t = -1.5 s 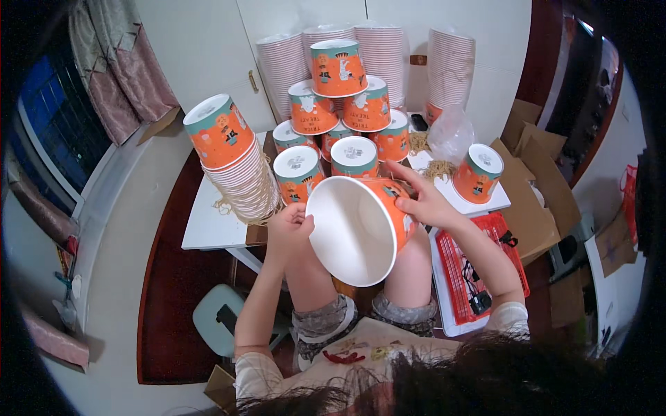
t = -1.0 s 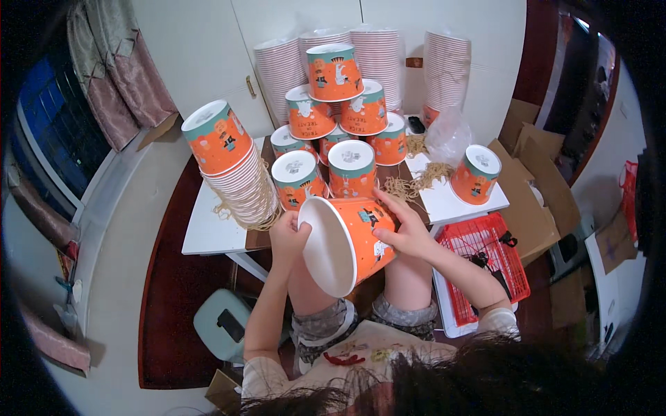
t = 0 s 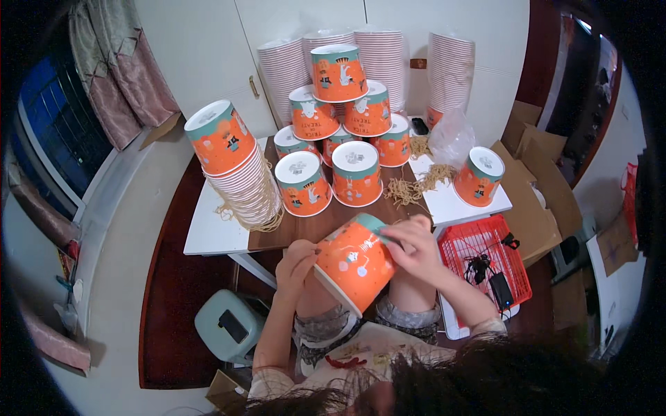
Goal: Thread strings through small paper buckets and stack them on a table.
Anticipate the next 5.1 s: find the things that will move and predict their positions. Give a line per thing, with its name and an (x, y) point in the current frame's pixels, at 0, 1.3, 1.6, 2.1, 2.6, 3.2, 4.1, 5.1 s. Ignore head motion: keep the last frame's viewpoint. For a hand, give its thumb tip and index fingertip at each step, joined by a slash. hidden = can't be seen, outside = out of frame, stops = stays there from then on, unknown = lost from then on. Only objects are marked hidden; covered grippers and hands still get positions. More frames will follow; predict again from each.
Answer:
orange paper bucket: (354, 260) (366, 301) (368, 303) (358, 293) (362, 288) stops
tan twine string: hidden hidden hidden (404, 185) (412, 226) (395, 295) stops
left hand: (313, 259)/(313, 253) (337, 279)/(339, 274) (340, 282)/(340, 280) (321, 284)/(319, 282) (336, 303)/(329, 289) (337, 320)/(330, 300) (336, 322)/(329, 299) (331, 312)/(331, 309)
right hand: (390, 249)/(384, 234) (359, 280)/(351, 273) (358, 276)/(355, 270) (450, 140)/(444, 127) (427, 208)/(425, 204) (343, 309)/(344, 308) stops

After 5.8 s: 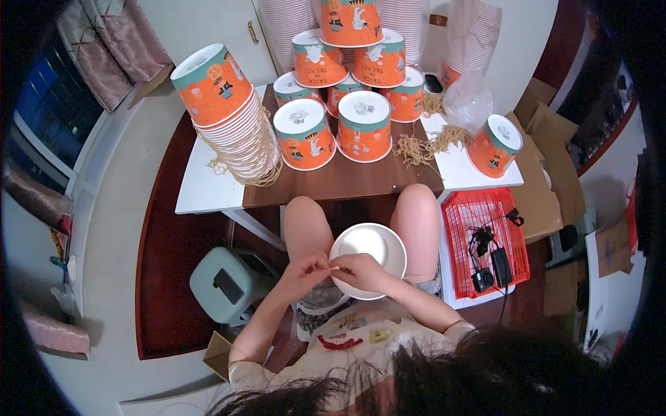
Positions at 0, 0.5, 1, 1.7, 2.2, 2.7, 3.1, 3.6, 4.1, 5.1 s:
left hand: (325, 271)/(326, 273) (333, 260)/(335, 258) (336, 265)/(338, 265) (328, 269)/(330, 269) (329, 266)/(326, 265) (332, 281)/(329, 275) (322, 273)/(321, 268) (328, 274)/(327, 270) (331, 272)/(330, 267) (331, 271)/(334, 272)
right hand: (333, 274)/(329, 264) (342, 253)/(338, 250) (344, 251)/(341, 247) (341, 295)/(343, 290) (337, 273)/(335, 267) (337, 270)/(338, 267) (337, 270)/(338, 268) (338, 271)/(339, 268) (337, 271)/(338, 268) (341, 275)/(341, 270)

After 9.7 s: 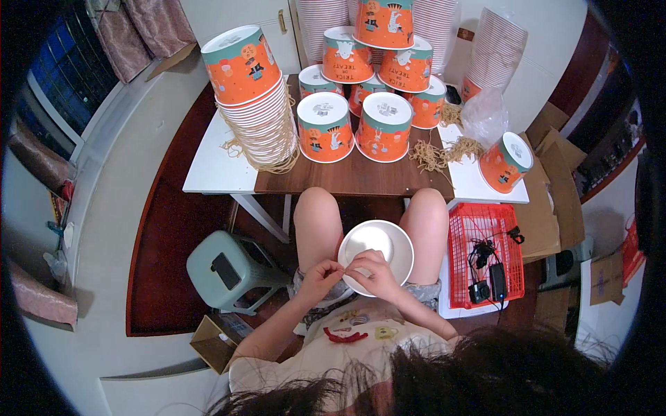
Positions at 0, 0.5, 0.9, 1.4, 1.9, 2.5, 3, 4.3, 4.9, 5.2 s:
orange paper bucket: (377, 250) (377, 250) (377, 250) (377, 250) (377, 250) (377, 250) (380, 263) (377, 251) stops
tan twine string: (344, 270) (347, 269) (345, 269) (342, 268) (339, 267) (347, 282) (355, 294) (404, 287) (396, 284) (397, 284)
left hand: (341, 272)/(343, 270) (344, 275)/(342, 268) (341, 272)/(341, 270) (338, 268)/(338, 266) (330, 263)/(330, 263) (333, 279)/(333, 278) (350, 248)/(348, 232) (399, 293)/(397, 286) (388, 291)/(384, 284) (392, 290)/(391, 284)
right hand: (350, 275)/(350, 268) (353, 270)/(352, 268) (352, 270)/(350, 269) (347, 270)/(347, 270) (348, 270)/(348, 270) (364, 294)/(364, 293) (371, 310)/(369, 305) (410, 292)/(412, 285) (404, 285)/(410, 276) (403, 285)/(410, 276)

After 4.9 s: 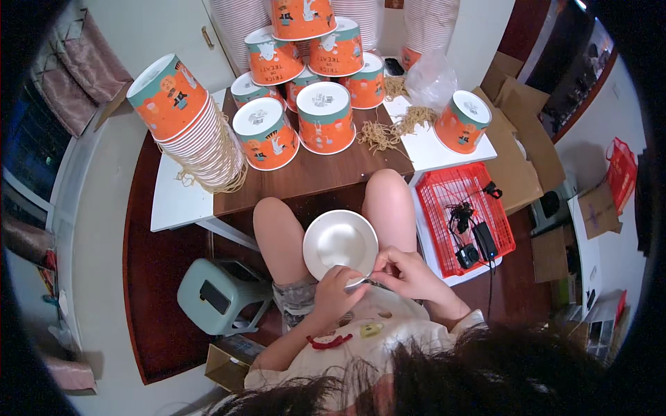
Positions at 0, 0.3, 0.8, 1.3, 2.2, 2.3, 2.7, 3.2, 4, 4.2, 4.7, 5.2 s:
orange paper bucket: (340, 248) (340, 247) (341, 247) (341, 249) (341, 249) (341, 249) (341, 249) (339, 250) (338, 262) (341, 265) (342, 266) (349, 259)
tan twine string: (369, 277) (370, 276) (366, 275) (372, 298) (368, 310) (369, 310) (386, 311) (435, 278) (407, 241) (400, 251) (397, 249) (372, 254)
left hand: (365, 284)/(360, 278) (368, 282)/(365, 277) (364, 281)/(361, 272) (367, 308)/(375, 313) (363, 288)/(365, 293) (362, 286)/(363, 289) (364, 280)/(370, 289) (321, 217)/(310, 200) (306, 274)/(304, 270) (309, 279)/(306, 275) (313, 280)/(309, 273) (321, 284)/(313, 272)
right hand: (376, 277)/(380, 267) (374, 277)/(379, 267) (369, 276)/(376, 267) (389, 323)/(389, 316) (388, 349)/(391, 345) (395, 356)/(396, 352) (415, 342)/(416, 340) (553, 283)/(552, 284) (439, 228)/(437, 230) (421, 252)/(419, 244) (417, 249)/(417, 246) (325, 271)/(323, 268)

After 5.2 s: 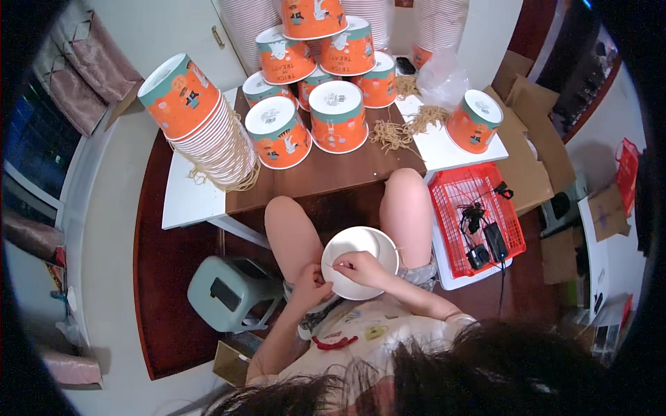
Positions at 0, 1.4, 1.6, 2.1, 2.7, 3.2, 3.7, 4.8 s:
orange paper bucket: (360, 258) (359, 257) (359, 257) (359, 256) (358, 246) (358, 241) (354, 249) (354, 249)
tan twine string: (383, 253) (385, 254) (385, 253) (385, 253) (325, 266) (323, 251) (332, 249) (339, 253)
left hand: (332, 282)/(324, 270) (329, 287)/(322, 271) (326, 284)/(324, 275) (324, 280)/(323, 278) (309, 272)/(309, 273) (320, 250)/(323, 249) (327, 256)/(327, 253) (319, 265)/(319, 265)
right hand: (336, 270)/(334, 267) (333, 276)/(333, 272) (333, 277)/(332, 272) (332, 281)/(330, 270) (347, 285)/(338, 261) (326, 256)/(324, 255) (332, 245)/(329, 232) (326, 277)/(330, 274)

